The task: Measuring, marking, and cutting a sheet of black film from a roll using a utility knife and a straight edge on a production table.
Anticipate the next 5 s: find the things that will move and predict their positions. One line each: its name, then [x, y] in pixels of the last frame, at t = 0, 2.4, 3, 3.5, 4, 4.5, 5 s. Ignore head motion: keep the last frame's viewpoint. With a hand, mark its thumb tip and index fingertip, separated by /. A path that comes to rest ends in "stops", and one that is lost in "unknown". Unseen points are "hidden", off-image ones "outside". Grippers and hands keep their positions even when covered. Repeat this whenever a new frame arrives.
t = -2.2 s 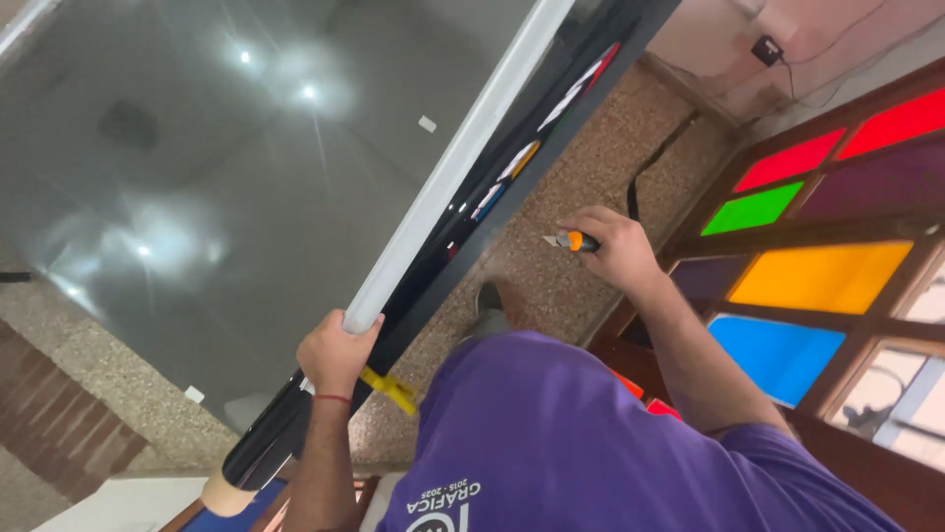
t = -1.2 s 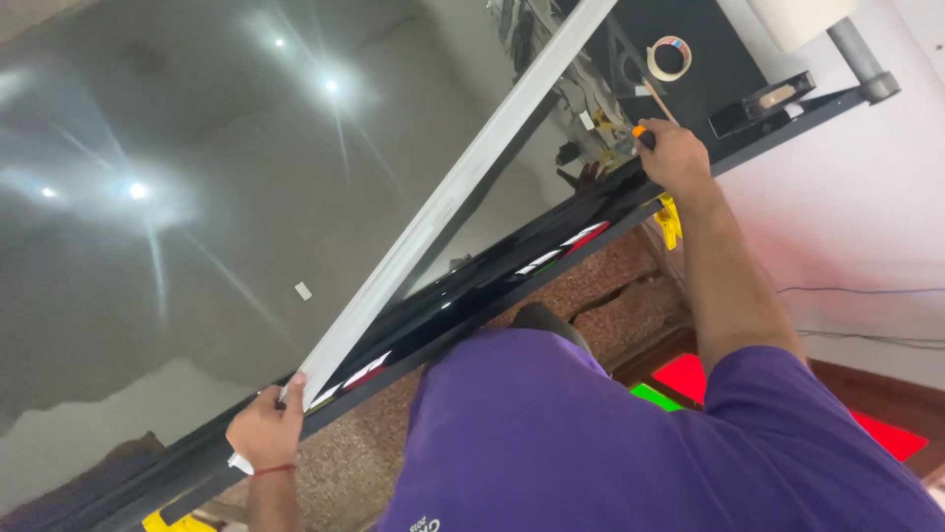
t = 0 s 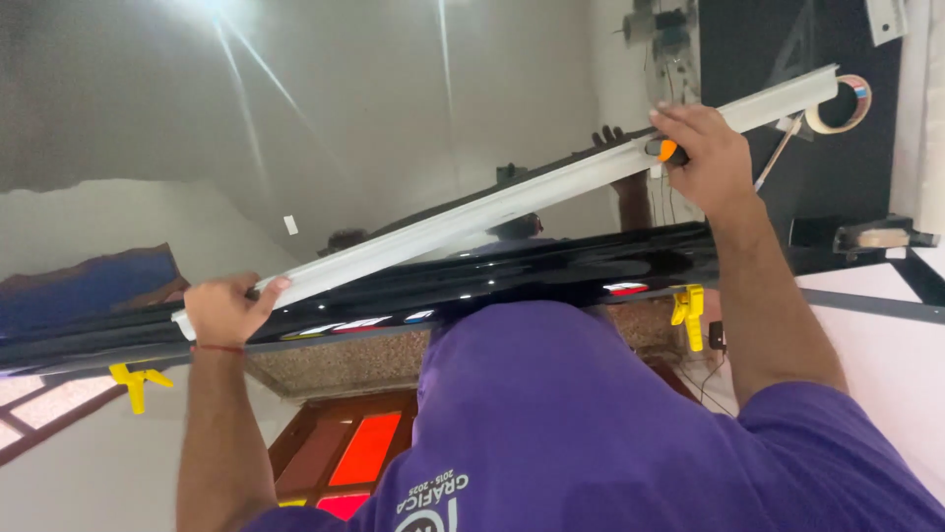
white metal straight edge: [502, 207] [506, 199] [504, 201] [504, 195] [481, 202] stops
orange and black utility knife: [667, 151] hidden hidden [769, 147] [761, 152] [753, 150] [751, 149]
left hand: [284, 279]/[251, 296] [292, 228]/[231, 238] [291, 227]/[232, 237] [284, 229]/[237, 238] [304, 236]/[236, 244] stops

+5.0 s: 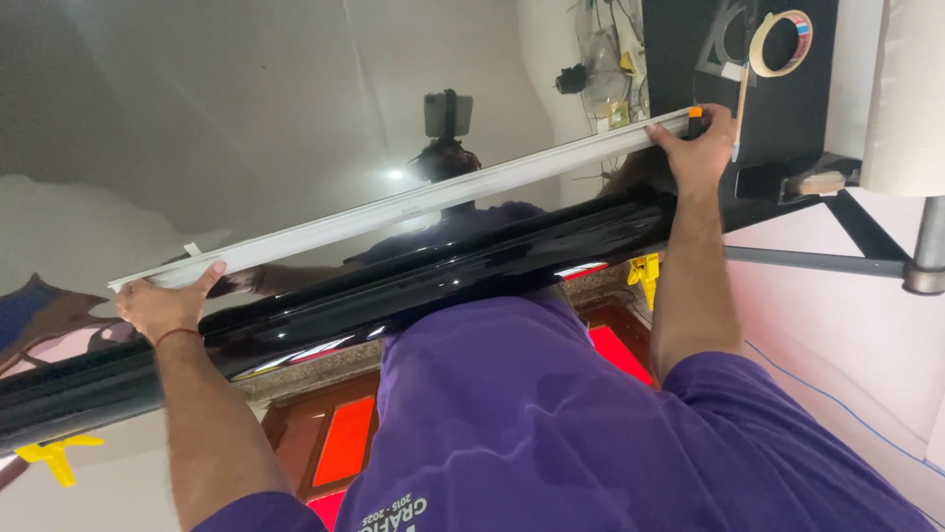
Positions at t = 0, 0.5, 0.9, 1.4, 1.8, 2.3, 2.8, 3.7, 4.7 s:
white metal straight edge: [421, 199] [420, 203] [420, 194] [420, 198] [195, 257] [186, 260] [361, 214] [391, 202] [373, 212]
orange and black utility knife: [695, 117] [690, 117] [455, 149] [215, 233] [168, 245] [165, 250] [241, 225] [397, 184] [328, 205]
left hand: [222, 264]/[137, 287] [261, 252]/[210, 265] [298, 233]/[248, 251] [318, 220]/[236, 237] [301, 229]/[250, 228] [298, 220]/[243, 218] [328, 225]/[229, 239] [321, 227]/[226, 245] [383, 217]/[285, 230]
right hand: [652, 126]/[698, 108] [657, 130]/[704, 106] [471, 169]/[452, 137] [249, 233]/[205, 224] [204, 244]/[164, 235] [218, 254]/[163, 237] [299, 217]/[243, 214] [437, 178]/[398, 174] [375, 209]/[327, 198]

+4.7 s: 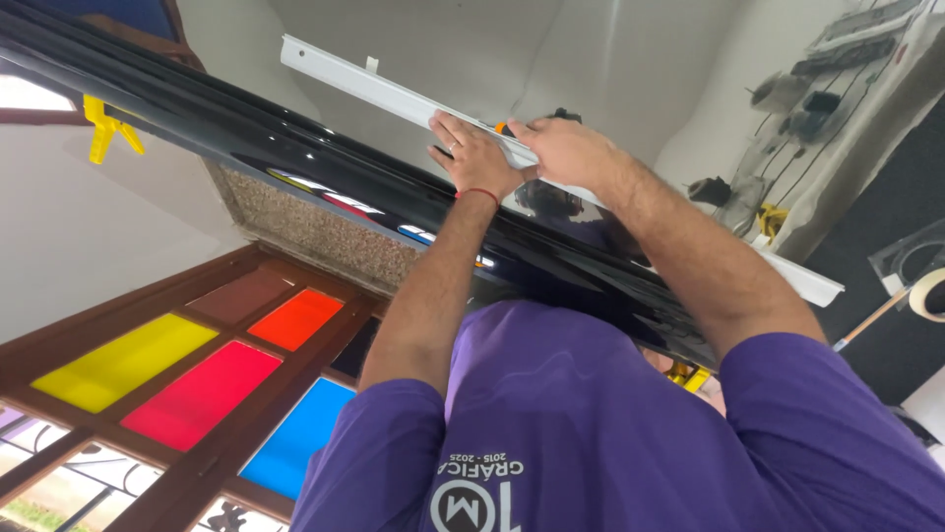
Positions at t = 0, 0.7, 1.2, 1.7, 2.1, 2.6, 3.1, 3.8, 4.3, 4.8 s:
white metal straight edge: [534, 166] [563, 174] [522, 156] [553, 167] [576, 176] [563, 174] [562, 178] [577, 186] [614, 214] [614, 214]
orange and black utility knife: [505, 130] [645, 193] [669, 199] [718, 223] [784, 252] [846, 275] [841, 249] [849, 245] [703, 295] [681, 340]
roll of black film: [376, 180] [376, 180] [376, 180] [376, 180] [376, 180] [376, 180] [376, 180] [376, 180] [407, 201] [388, 199]
left hand: [536, 175]/[456, 121] [543, 175]/[453, 120] [585, 184]/[525, 156] [593, 190]/[537, 161] [596, 190]/[532, 157] [599, 191]/[531, 164] [600, 194]/[529, 159] [599, 189]/[528, 161] [527, 305]/[549, 218] [444, 252]/[482, 202]
right hand: [537, 165]/[509, 124] [687, 218]/[653, 185] [705, 219]/[673, 193] [755, 249]/[725, 217] [827, 277]/[797, 246] [917, 313]/[858, 268] [798, 236]/[814, 249] [803, 249]/[827, 254] [690, 305]/[705, 282] [680, 362]/[697, 303]

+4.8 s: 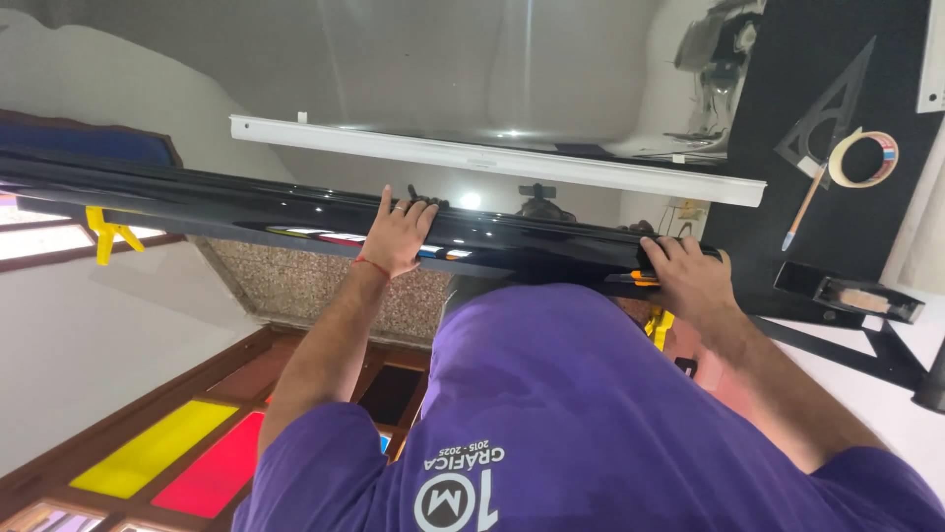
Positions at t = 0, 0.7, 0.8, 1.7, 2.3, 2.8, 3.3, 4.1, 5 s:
white metal straight edge: [495, 160] [495, 160] [495, 160] [495, 160] [507, 165] [508, 167] [511, 164] [486, 201] [169, 102]
orange and black utility knife: [644, 276] [671, 271] [679, 249] [701, 134] [648, 184] [650, 160] [644, 172] [648, 186] [521, 150]
roll of black film: [347, 219] [358, 221] [357, 220] [360, 222] [346, 217] [331, 214] [351, 219] [331, 224] [306, 205]
glossy black film sheet: [406, 62] [406, 62] [406, 62] [435, 53] [478, 38] stops
left hand: [415, 261]/[434, 205] [435, 263]/[454, 208] [436, 263]/[455, 207] [442, 265]/[458, 207] [442, 263]/[461, 194] [410, 262]/[403, 195] [469, 242]/[435, 184] [441, 162]/[446, 149] [217, 223]/[224, 167]
right hand: [652, 299]/[644, 237] [672, 293]/[669, 238] [665, 276]/[673, 225] [691, 142]/[713, 101] [643, 199]/[646, 171] [649, 171]/[664, 157] [656, 186]/[658, 161] [659, 198]/[653, 177] [501, 156]/[507, 159]

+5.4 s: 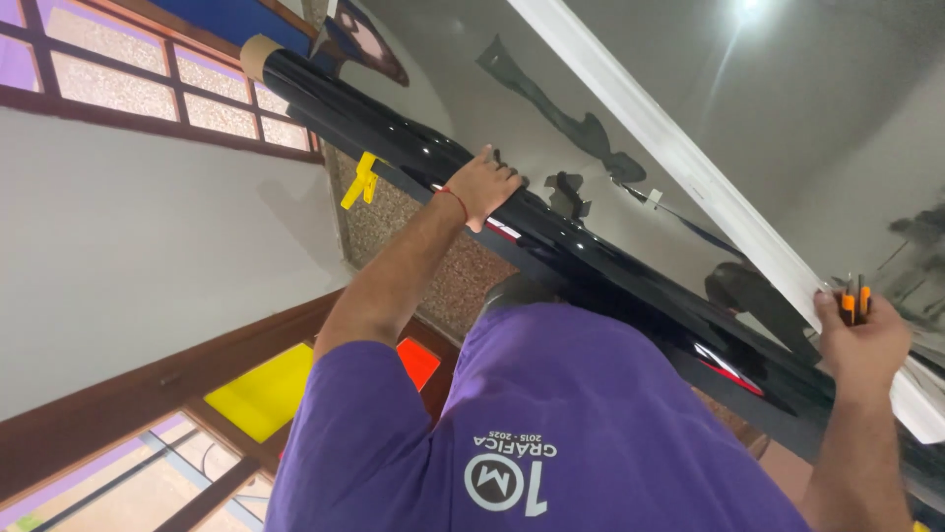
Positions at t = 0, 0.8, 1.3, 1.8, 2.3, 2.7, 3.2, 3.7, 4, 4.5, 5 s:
white metal straight edge: [694, 170] [585, 145] [557, 160] [547, 168] [545, 167] [543, 166] [544, 167] [535, 164] stops
orange and black utility knife: [855, 303] [724, 211] [685, 212] [677, 229] [679, 230] [677, 227] [677, 230] [661, 238] [680, 252] stops
roll of black film: [569, 251] [546, 232] [547, 229] [559, 280] stops
left hand: [474, 232]/[519, 179] [468, 221]/[516, 178] [481, 231]/[514, 169] [417, 85]/[348, 36] [412, 82]/[344, 39] [412, 80]/[345, 37] [408, 80]/[342, 39] [408, 78]/[347, 40] [408, 76]/[347, 37] [407, 72]/[344, 34] [406, 72]/[341, 31]
right hand: [822, 295]/[833, 301] [698, 211]/[712, 218] [664, 214]/[677, 220] [657, 231]/[666, 228] [658, 237]/[666, 229] [657, 230]/[663, 225] [656, 232]/[665, 230] [671, 250]/[664, 230] [690, 265]/[685, 243] [693, 257]/[683, 241] [693, 257]/[684, 237]

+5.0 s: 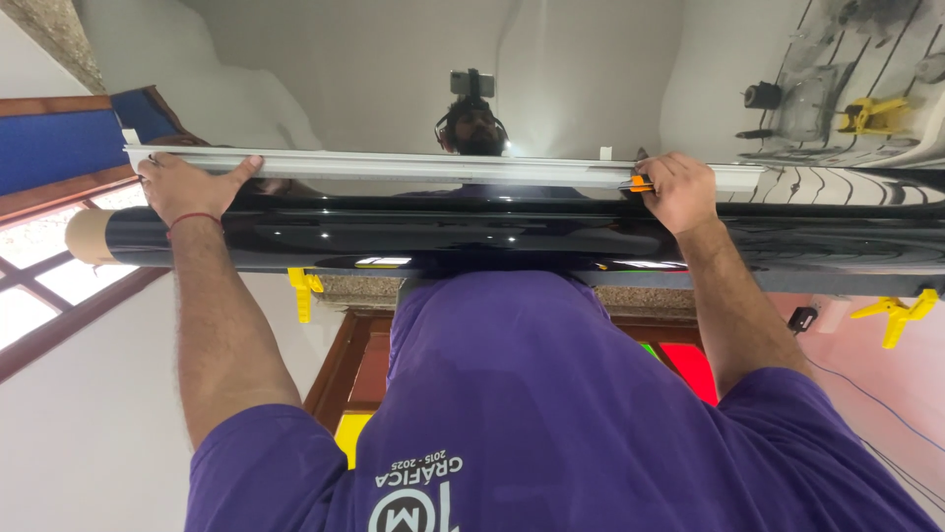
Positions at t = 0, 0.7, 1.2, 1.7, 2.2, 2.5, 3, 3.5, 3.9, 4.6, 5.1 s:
white metal straight edge: [455, 170] [456, 168] [443, 172] [332, 176] [331, 179] [331, 177] [352, 177] [414, 175] [429, 171] [452, 171] [453, 170]
orange and black utility knife: [639, 183] [642, 182] [399, 119] [180, 149] [180, 148] [174, 149] [180, 148] [304, 150] [422, 154] stops
left hand: [259, 158]/[154, 156] [259, 159]/[149, 155] [321, 173]/[209, 158] [322, 167]/[223, 143] [318, 164]/[223, 141] [315, 169]/[221, 142] [314, 172]/[218, 145] [315, 168]/[201, 155] [307, 171]/[196, 157] [408, 175]/[327, 156] [444, 176]/[359, 130]
right hand: [658, 184]/[640, 171] [639, 173]/[642, 172] [415, 141]/[395, 96] [206, 154]/[176, 132] [209, 154]/[178, 133] [204, 153]/[173, 134] [212, 148]/[181, 136] [338, 156]/[304, 141] [462, 163]/[419, 147] [452, 160]/[425, 145] [457, 157]/[419, 145]

